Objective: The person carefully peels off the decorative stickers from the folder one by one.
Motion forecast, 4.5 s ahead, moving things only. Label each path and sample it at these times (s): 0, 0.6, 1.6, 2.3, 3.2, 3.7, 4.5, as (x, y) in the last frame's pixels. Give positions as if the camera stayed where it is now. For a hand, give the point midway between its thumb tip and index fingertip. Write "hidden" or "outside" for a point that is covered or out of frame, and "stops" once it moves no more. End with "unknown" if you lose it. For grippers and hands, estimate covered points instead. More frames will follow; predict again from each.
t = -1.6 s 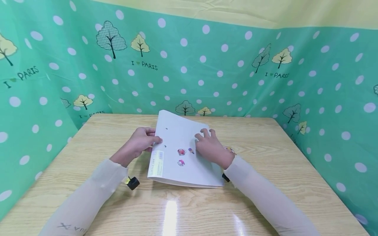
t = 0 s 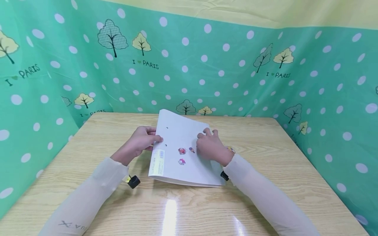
right hand: (197, 149) (196, 150) (193, 145) (200, 145) (222, 150) (220, 148) (204, 141)

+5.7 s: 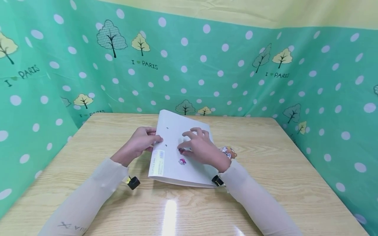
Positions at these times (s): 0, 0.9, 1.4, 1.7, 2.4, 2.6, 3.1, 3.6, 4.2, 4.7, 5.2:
round red cartoon sticker: (181, 151) (182, 152) (188, 145) (199, 139) (218, 144) hidden hidden hidden hidden hidden hidden
right hand: (177, 153) (179, 154) (186, 146) (197, 140) (217, 145) (218, 147) (214, 144) (201, 146) (191, 150) stops

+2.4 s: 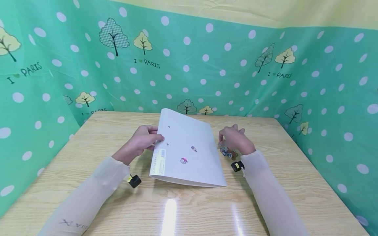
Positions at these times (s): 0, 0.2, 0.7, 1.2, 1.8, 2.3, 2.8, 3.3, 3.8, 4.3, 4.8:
right hand: (218, 145) (220, 146) (215, 143) (203, 145) (192, 149) (191, 150) (190, 151) stops

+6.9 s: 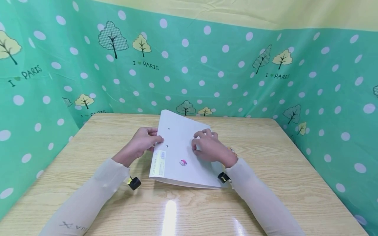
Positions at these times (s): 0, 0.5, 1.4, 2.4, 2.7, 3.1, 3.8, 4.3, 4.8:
small oblong pink sticker: (194, 151) (206, 144) (220, 148) hidden hidden hidden hidden hidden hidden
right hand: (193, 153) (204, 146) (223, 149) (203, 148) (193, 153) (186, 159) (181, 165) (180, 165) (183, 162)

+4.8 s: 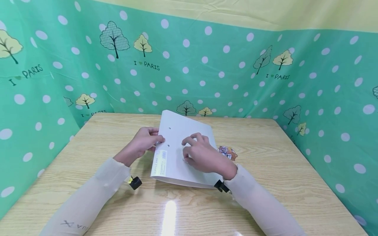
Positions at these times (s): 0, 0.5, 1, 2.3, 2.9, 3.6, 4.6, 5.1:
pink and white cartoon sticker: (187, 158) (189, 156) hidden hidden (221, 148) hidden hidden hidden
right hand: (183, 161) (191, 157) (199, 154) (228, 145) (227, 149) (221, 148) (197, 151) (196, 151)

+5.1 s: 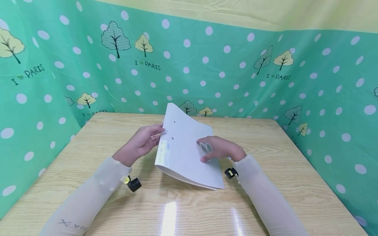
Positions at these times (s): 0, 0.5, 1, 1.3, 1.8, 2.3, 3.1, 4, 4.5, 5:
small purple sticker: (165, 132) (165, 132) (165, 132) (165, 132) (165, 132) (168, 121) hidden hidden hidden hidden
right hand: (197, 151) (197, 149) (199, 144) (194, 133) (178, 121) (168, 124) (171, 125) (168, 118) (178, 110) (201, 115)

